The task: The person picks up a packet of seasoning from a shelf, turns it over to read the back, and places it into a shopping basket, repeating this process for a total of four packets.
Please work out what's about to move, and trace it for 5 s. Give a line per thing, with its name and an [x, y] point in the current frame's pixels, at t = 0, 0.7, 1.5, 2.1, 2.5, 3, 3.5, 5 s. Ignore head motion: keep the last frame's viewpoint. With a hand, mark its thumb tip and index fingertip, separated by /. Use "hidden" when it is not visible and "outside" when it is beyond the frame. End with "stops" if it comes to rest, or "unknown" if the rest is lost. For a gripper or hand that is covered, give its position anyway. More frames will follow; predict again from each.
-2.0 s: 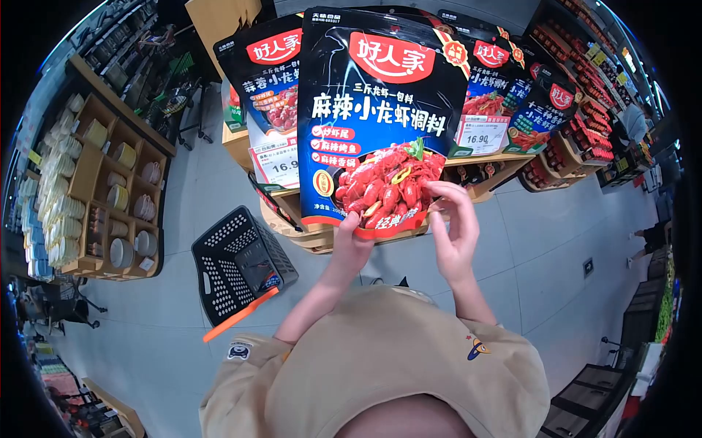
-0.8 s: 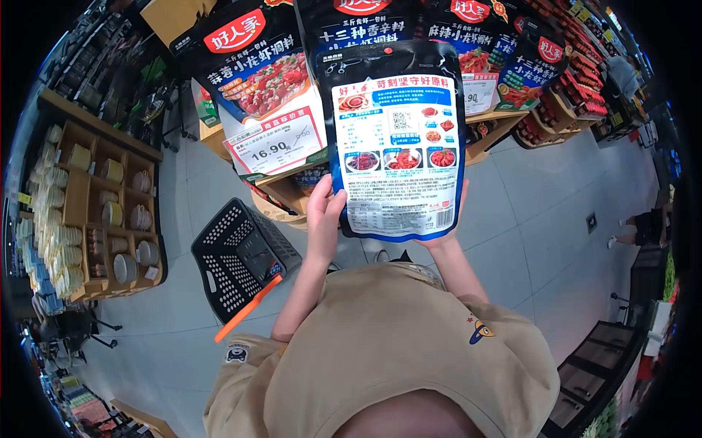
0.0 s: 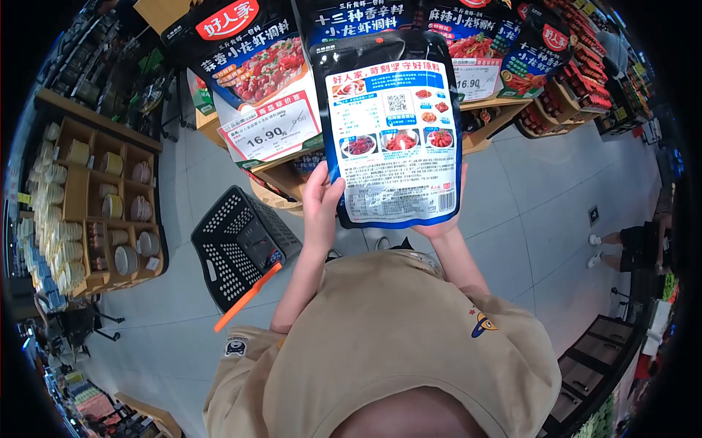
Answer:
spicy crayfish seasoning packet with red trim: [389, 131] [399, 132] [328, 190] [317, 246] [285, 277] [188, 259] [236, 239] hidden
black shopping basket with orange handle: [244, 250] [244, 250] [244, 250] [244, 250] [244, 250] [244, 250] [244, 250] [259, 263]
left hand: [342, 179]/[347, 165] [354, 180]/[347, 160] [318, 245]/[325, 204] [261, 294]/[232, 289] [250, 286]/[253, 284] [189, 273]/[192, 271] [227, 244]/[227, 242] [257, 292]/[249, 301]

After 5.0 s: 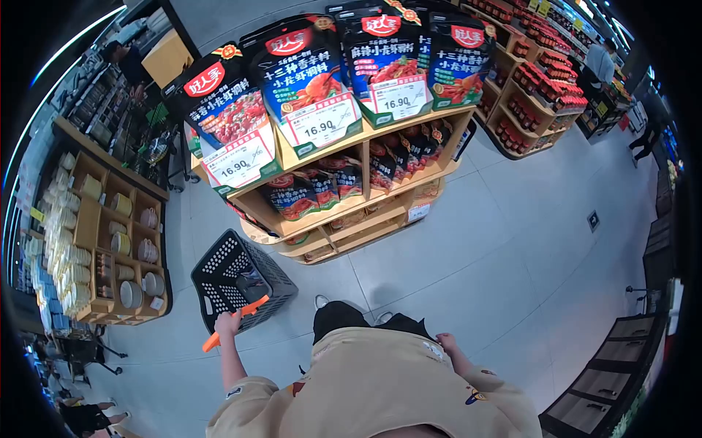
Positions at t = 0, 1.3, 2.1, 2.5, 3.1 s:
thirteen-spice seasoning packet with green trim: [460, 60] [460, 60] [461, 58] [473, 40] [464, 90]
black shopping basket with orange handle: [241, 285] [272, 292] [283, 298] [283, 298] [324, 233]
left hand: [239, 310]/[233, 320] [290, 334]/[284, 342] [314, 335]/[306, 344] [309, 335]/[305, 345] [411, 156]/[407, 139]
right hand: [436, 335]/[434, 335] [489, 81]/[499, 74] [473, 70]/[473, 67] [488, 51]/[489, 49] [487, 103]/[484, 101]

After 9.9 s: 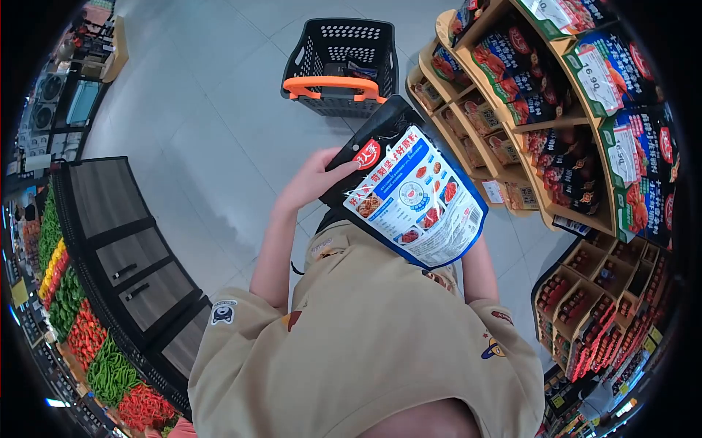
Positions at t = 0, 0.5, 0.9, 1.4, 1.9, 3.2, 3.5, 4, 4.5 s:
thirteen-spice seasoning packet with green trim: [406, 186] [345, 60] outside [322, 36] [335, 70] hidden hidden hidden hidden
black shopping basket with orange handle: [343, 66] [343, 66] [343, 66] [343, 66] [343, 66] [385, 68] [390, 60] stops
left hand: [357, 164]/[361, 163] [313, 71]/[323, 67] outside [314, 35]/[313, 37] [326, 77]/[326, 80] [388, 94]/[371, 84] [390, 91]/[373, 82] [390, 86]/[373, 78] [390, 84]/[371, 78]

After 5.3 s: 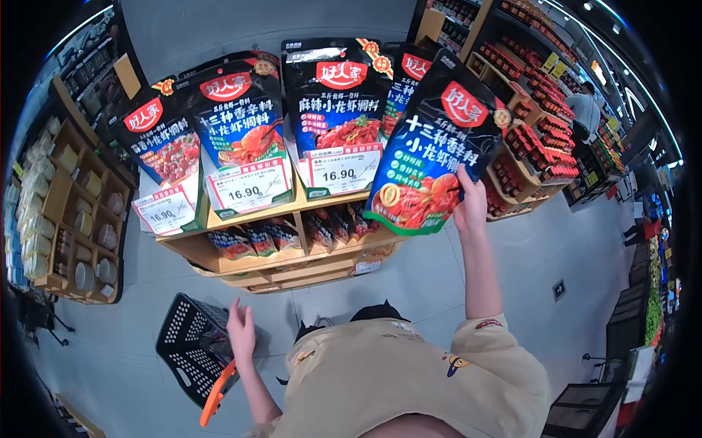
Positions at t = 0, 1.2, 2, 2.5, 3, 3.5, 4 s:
thirteen-spice seasoning packet with green trim: [437, 148] [361, 232] [352, 235] [406, 251] [414, 256] [411, 259] [408, 260]
left hand: [249, 312]/[239, 302] [309, 276]/[329, 262] [306, 279]/[326, 264] [382, 321]/[383, 280] [356, 289]/[352, 287] [377, 310]/[381, 304] [383, 318]/[384, 308]
right hand: [464, 165]/[456, 159] [414, 223]/[396, 233] [403, 232]/[399, 226] [392, 254]/[360, 254] [411, 253]/[371, 250] [414, 255]/[368, 252] [408, 252]/[366, 252]

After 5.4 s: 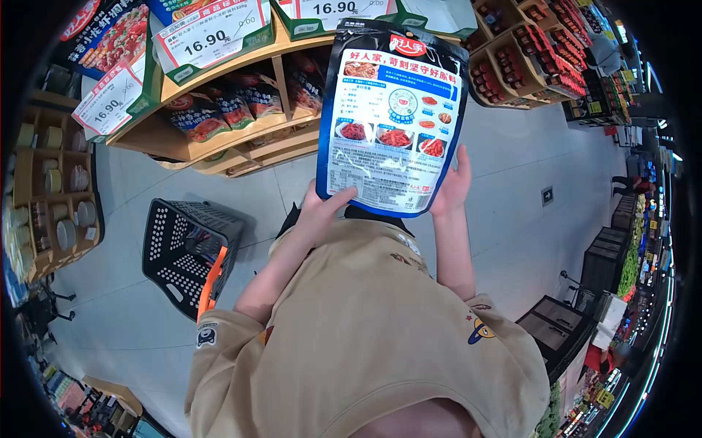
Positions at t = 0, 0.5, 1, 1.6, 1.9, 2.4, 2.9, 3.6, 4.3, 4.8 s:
thirteen-spice seasoning packet with green trim: [393, 120] [446, 204] [386, 251] [227, 323] [146, 320] [128, 277] [160, 255] [174, 253] hidden hidden
left hand: [351, 189]/[353, 175] [402, 263]/[403, 245] [361, 310]/[352, 290] [190, 338]/[172, 328] [137, 320]/[139, 319] [134, 279]/[137, 285] [160, 261]/[161, 265] [183, 268]/[186, 269] [174, 260]/[176, 261] [219, 229]/[222, 227]
right hand: [464, 147]/[420, 130] [489, 232]/[464, 215] [409, 272]/[400, 256] [265, 315]/[267, 309] [257, 306]/[257, 298] [277, 367]/[278, 357] [293, 368]/[295, 361] [303, 363]/[307, 358] [355, 373]/[354, 366] [436, 308]/[440, 304]

